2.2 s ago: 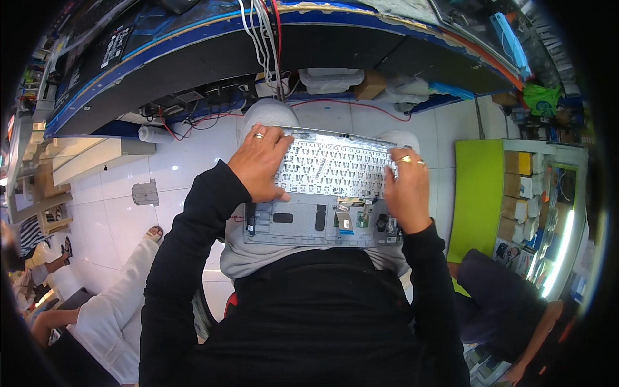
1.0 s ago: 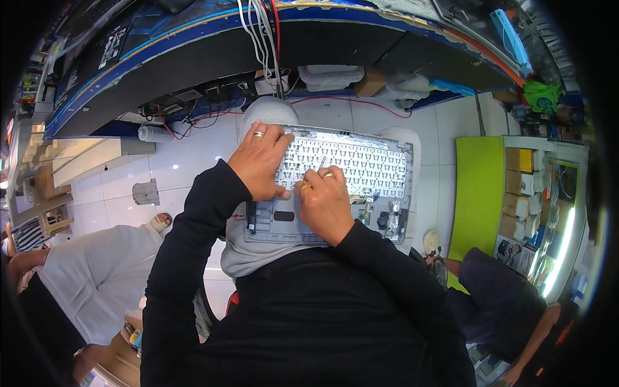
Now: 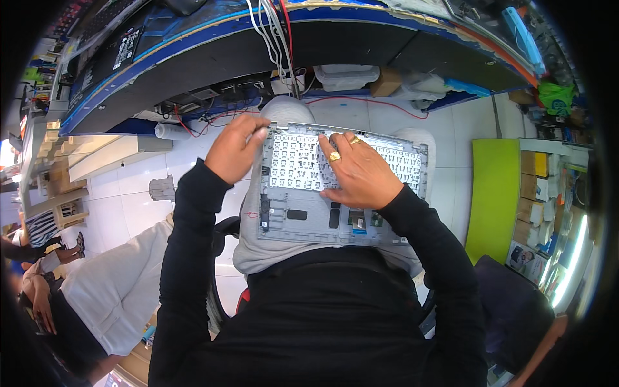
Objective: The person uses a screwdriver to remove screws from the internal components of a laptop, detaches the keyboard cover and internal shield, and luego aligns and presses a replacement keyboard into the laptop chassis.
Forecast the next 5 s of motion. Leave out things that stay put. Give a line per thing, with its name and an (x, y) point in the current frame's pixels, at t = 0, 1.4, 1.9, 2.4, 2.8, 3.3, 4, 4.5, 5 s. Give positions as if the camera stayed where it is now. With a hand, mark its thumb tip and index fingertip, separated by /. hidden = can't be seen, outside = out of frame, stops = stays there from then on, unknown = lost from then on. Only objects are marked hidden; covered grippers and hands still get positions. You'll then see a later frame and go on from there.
left hand: (264, 135)/(267, 126) (270, 150)/(266, 148) (270, 150)/(265, 147) (276, 164)/(272, 168) (281, 166)/(279, 169) (275, 140)/(294, 147) (292, 157)/(298, 150) (291, 154)/(299, 149) (287, 149)/(294, 142)
right hand: (328, 188)/(325, 136) (292, 140)/(288, 134) (287, 139)/(287, 136) (288, 133)/(292, 132) (335, 125)/(335, 116) (422, 175)/(423, 168) (403, 155)/(402, 147) (404, 150)/(404, 153) (414, 157)/(414, 153)

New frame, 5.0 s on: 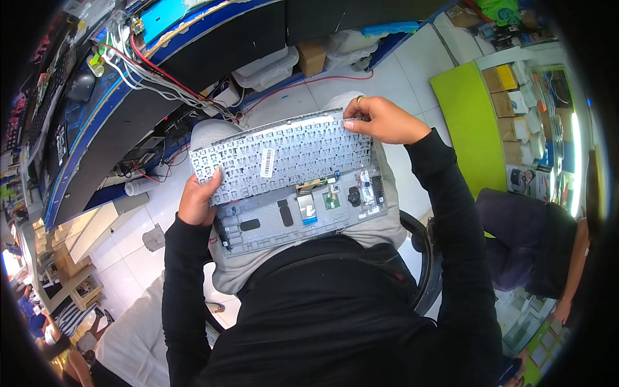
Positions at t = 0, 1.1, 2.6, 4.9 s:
left hand: (217, 171)/(225, 161) (219, 169)/(227, 161) (228, 170)/(235, 162) (231, 170)/(238, 163)
right hand: (346, 126)/(349, 120) (383, 170)/(380, 166) (384, 172)/(385, 169) (385, 166)/(387, 166)

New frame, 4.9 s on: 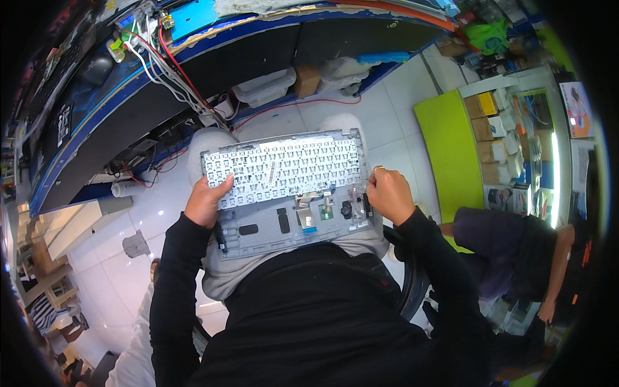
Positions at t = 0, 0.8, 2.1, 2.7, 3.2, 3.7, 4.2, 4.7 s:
black laptop keyboard with silver backing: (285, 170) (285, 170) (284, 171) (286, 171) (287, 172) (284, 167) (298, 201) (313, 183)
right hand: (372, 183)/(374, 183) (370, 168)/(371, 165) (280, 35)/(282, 25) (364, 171)/(365, 165) (361, 178)/(367, 181) (365, 172)/(364, 170) (402, 147)/(363, 138) (394, 151)/(381, 130)

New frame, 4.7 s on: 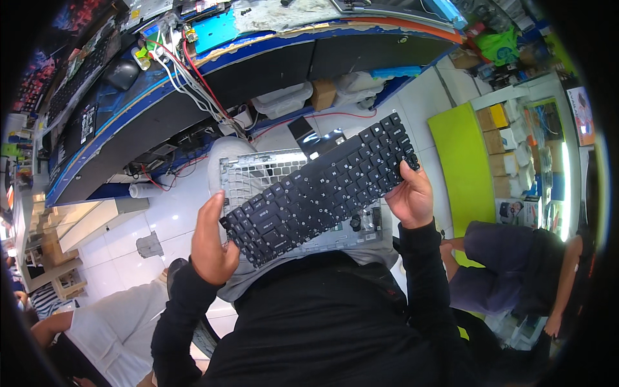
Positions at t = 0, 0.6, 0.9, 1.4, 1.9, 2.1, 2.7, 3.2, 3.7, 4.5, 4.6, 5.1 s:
black laptop keyboard with silver backing: (324, 192) (314, 190) (310, 189) (265, 240) (164, 217) (142, 212) (114, 252) (104, 271) (24, 206) hidden hidden hidden
gray laptop top case: (290, 172) (290, 172) (290, 172) (290, 172) (280, 230) (282, 209) (277, 203) (252, 207) (244, 211) (240, 203) (236, 205) (233, 204)
left hand: (231, 230)/(231, 201) (219, 221)/(232, 211) (218, 218)/(227, 210) (175, 209)/(228, 184) (134, 227)/(138, 207) (113, 238)/(113, 222) (94, 285)/(93, 269) (92, 300)/(89, 284) (28, 261)/(26, 247) (19, 183)/(17, 197) (16, 182)/(15, 197) (10, 187)/(10, 199)
right hand: (403, 163)/(390, 143) (409, 162)/(393, 143) (412, 161)/(395, 150) (361, 279)/(362, 285) (339, 203)/(333, 182) (334, 186)/(328, 162) (268, 153)/(277, 154) (236, 165)/(245, 163) (236, 166)/(243, 162) (244, 160)/(252, 158) (242, 162)/(250, 159) (239, 162)/(247, 159)

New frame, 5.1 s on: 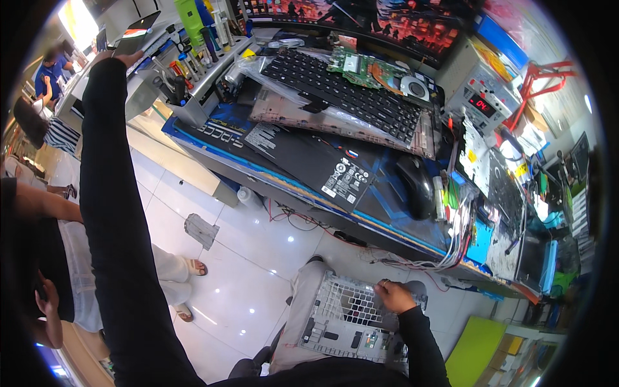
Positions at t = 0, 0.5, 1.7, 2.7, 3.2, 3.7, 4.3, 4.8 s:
black laptop keyboard with silver backing: (343, 92) (343, 92) (343, 92) (325, 85) (325, 85) (319, 81) (284, 73) (262, 53)
gray laptop top case: (353, 317) (365, 329) (383, 332) (386, 337) (390, 338) (391, 338) (395, 342) (398, 350)
left hand: (136, 47)/(122, 55) (333, 295)/(332, 292) unknown
right hand: (375, 287)/(378, 286) (373, 291)/(375, 291) (391, 304)/(393, 301) (392, 304)/(396, 299) (391, 305)/(393, 299) (393, 305)/(396, 299) (398, 301)/(399, 296) (414, 307)/(416, 301)

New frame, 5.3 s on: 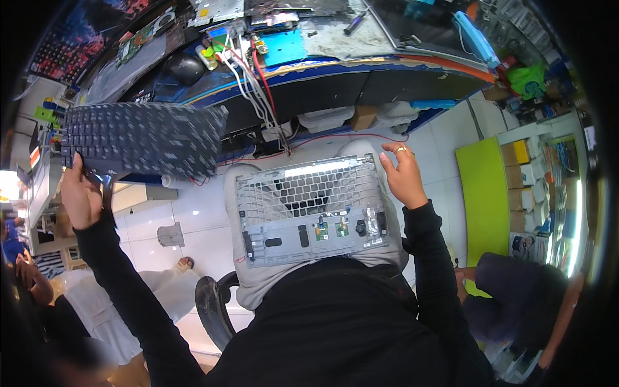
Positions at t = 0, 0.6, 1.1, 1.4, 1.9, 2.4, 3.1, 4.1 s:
black laptop keyboard with silver backing: (140, 138) (342, 193) (343, 185) (334, 178) (320, 202) (315, 189) (330, 181) (311, 186)
left hand: (73, 153)/(77, 158) (317, 207)/(332, 190) (329, 219)/(324, 184) (207, 170)/(209, 163) (249, 225)/(248, 216) (243, 216)/(245, 207) (352, 227)/(348, 217) (367, 240)/(374, 219)
right hand: (382, 156)/(384, 149) (461, 177)/(379, 164) (425, 185)/(405, 156) (432, 169)/(411, 146) (402, 187)/(390, 175) (397, 172)/(388, 160) (427, 155)/(409, 140) (383, 165)/(372, 157)

